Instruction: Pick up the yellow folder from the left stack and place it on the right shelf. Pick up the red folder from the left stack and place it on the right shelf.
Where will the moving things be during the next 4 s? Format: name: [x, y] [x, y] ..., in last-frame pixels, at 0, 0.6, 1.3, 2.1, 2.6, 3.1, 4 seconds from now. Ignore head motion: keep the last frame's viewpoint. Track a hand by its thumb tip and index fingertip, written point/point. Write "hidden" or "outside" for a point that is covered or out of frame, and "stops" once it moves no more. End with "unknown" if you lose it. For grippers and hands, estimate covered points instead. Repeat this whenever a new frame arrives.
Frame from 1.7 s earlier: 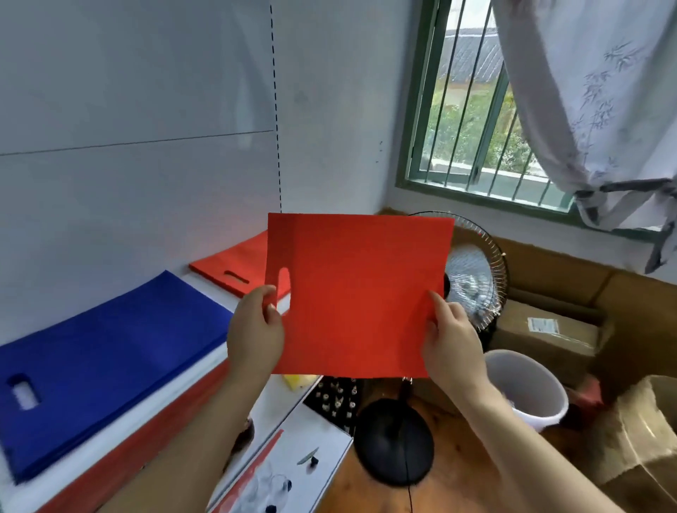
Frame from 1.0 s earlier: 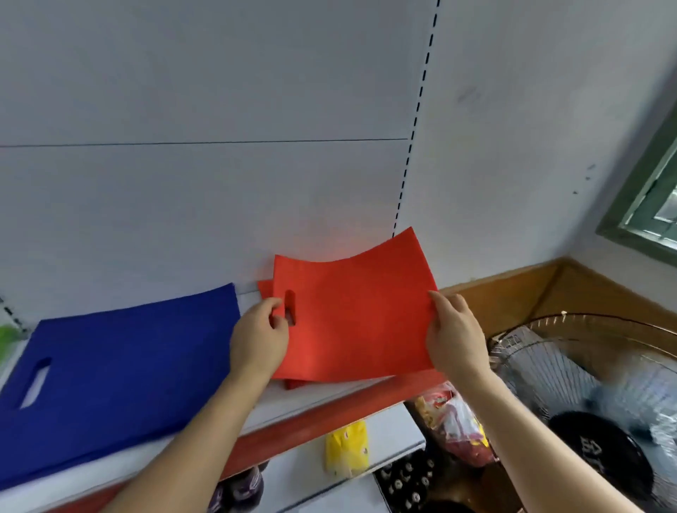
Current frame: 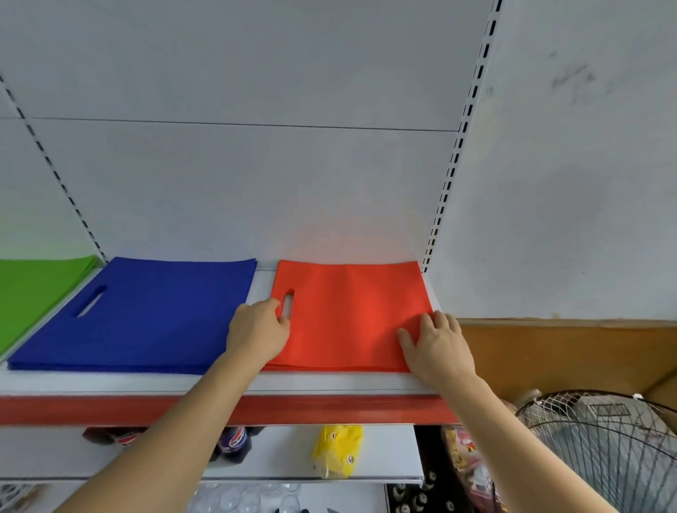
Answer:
red folder bag with handle slot: [351, 315] [347, 295] stops
left hand: [280, 316]/[277, 314] [224, 321]/[202, 292] outside outside outside outside outside
right hand: [402, 331]/[423, 330] [324, 330]/[346, 295] outside outside outside outside outside

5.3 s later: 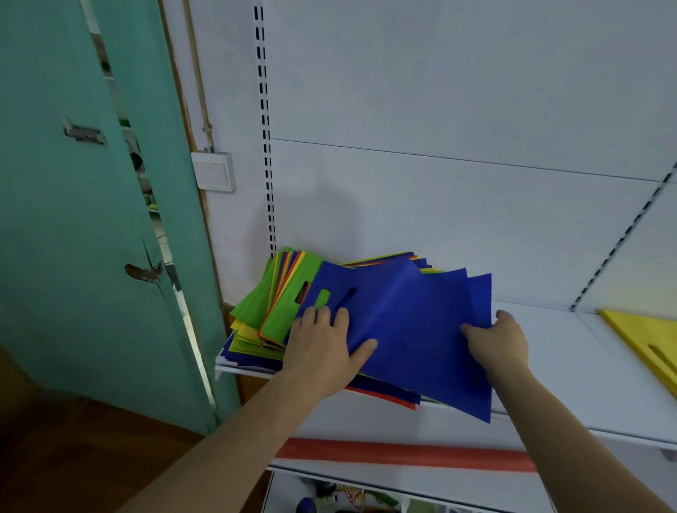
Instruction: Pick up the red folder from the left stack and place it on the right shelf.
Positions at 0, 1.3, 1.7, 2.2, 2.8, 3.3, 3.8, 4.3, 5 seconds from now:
blue folder bags with handle slot: [407, 330] [420, 259] [426, 258] [553, 306] outside outside outside outside outside
left hand: [370, 342]/[341, 312] [335, 262]/[342, 263] [333, 268]/[341, 266] [431, 281]/[445, 262] outside outside outside outside outside
right hand: [469, 334]/[482, 323] [490, 315]/[495, 310] [492, 327]/[494, 328] [670, 392]/outside outside unknown

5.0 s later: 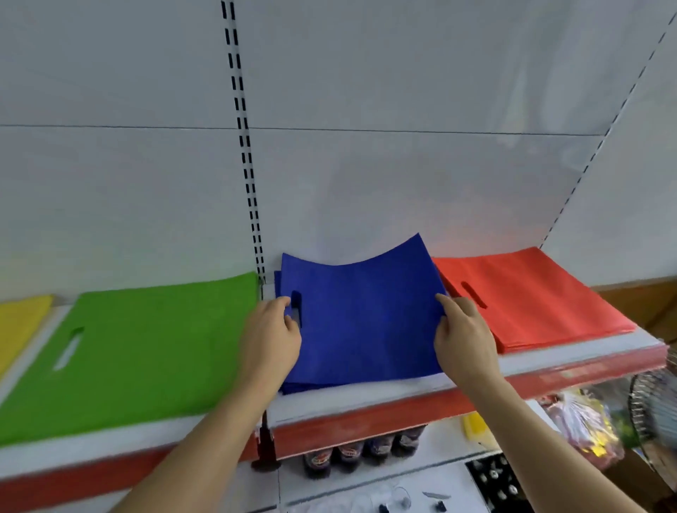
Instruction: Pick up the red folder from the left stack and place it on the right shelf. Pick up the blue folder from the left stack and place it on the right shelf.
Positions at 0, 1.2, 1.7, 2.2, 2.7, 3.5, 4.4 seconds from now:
blue folder bags with handle slot: [363, 319] [366, 306] stops
left hand: [285, 318]/[286, 300] [264, 334]/[233, 311] outside outside unknown
right hand: [448, 321]/[443, 298] [381, 323]/[390, 293] [149, 422]/[185, 358] outside outside outside outside

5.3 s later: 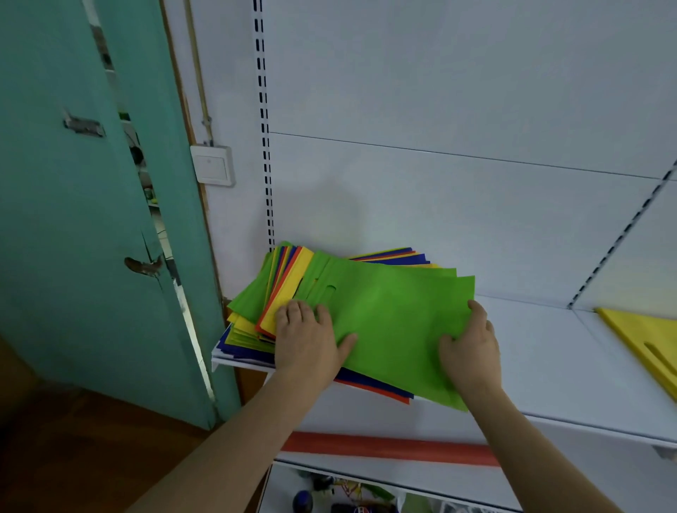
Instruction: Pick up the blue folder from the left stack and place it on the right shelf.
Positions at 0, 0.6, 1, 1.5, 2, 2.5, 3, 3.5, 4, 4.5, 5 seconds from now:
green folder bags with handle slot: [386, 323] [409, 301] [440, 251] [460, 278] outside outside outside outside outside outside outside
left hand: [354, 334]/[316, 305] [344, 308]/[316, 283] [329, 258]/[336, 249] [356, 281]/[365, 282] [557, 332]/[568, 310] outside outside outside outside outside outside
right hand: [453, 345]/[471, 310] [473, 316]/[476, 322] [504, 303]/[513, 309] [533, 352]/[555, 329] outside outside outside outside outside outside outside

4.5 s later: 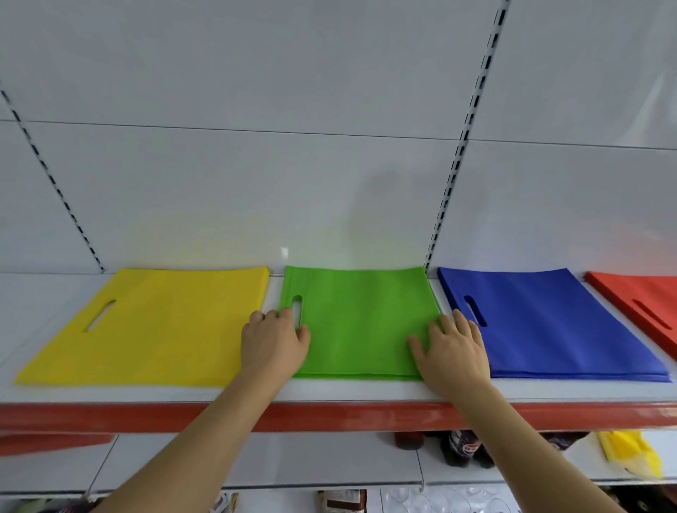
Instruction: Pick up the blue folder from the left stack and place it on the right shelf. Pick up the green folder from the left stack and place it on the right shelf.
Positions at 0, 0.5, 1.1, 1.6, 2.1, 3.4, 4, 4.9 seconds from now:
left hand: [303, 327]/[287, 324] [269, 326]/[246, 304] outside outside outside outside outside outside
right hand: [411, 338]/[432, 332] [361, 330]/[386, 300] [72, 377]/[129, 329] outside outside outside outside outside

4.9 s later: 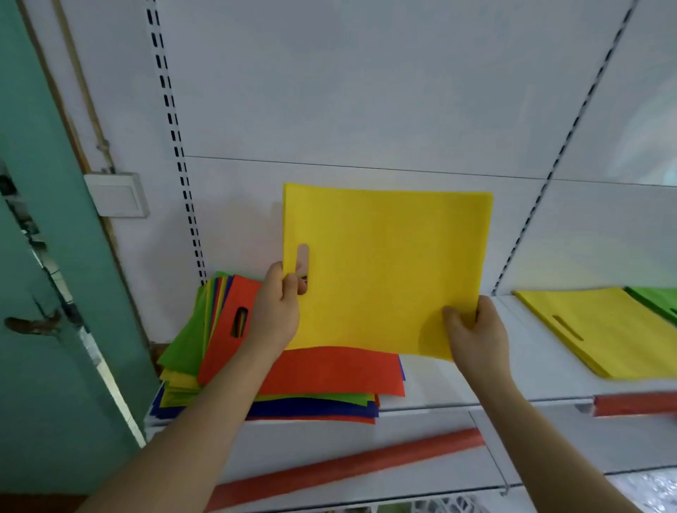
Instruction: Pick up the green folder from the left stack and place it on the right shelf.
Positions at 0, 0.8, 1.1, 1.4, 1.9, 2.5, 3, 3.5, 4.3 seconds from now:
yellow folder bags with handle slot: [383, 271] [633, 355] [669, 371] [638, 347] [578, 335] [563, 334] [569, 323] stops
red folder bag with handle slot: [307, 365] [307, 365] [307, 365] [307, 365] [307, 365] [307, 365] [307, 365] [307, 365] [291, 332]
left hand: [291, 276]/[300, 287] [538, 324]/[544, 320] [588, 347]/[591, 329] [579, 334]/[573, 317] [552, 332]/[535, 321] [560, 342]/[542, 343] [558, 343]/[526, 329] [469, 383]/[434, 364] [294, 358]/[253, 343]
right hand: [451, 314]/[457, 320] outside outside outside outside/[673, 326] [647, 345]/[649, 346] [633, 337]/[623, 315] [542, 368]/[524, 334] [344, 345]/[344, 315]

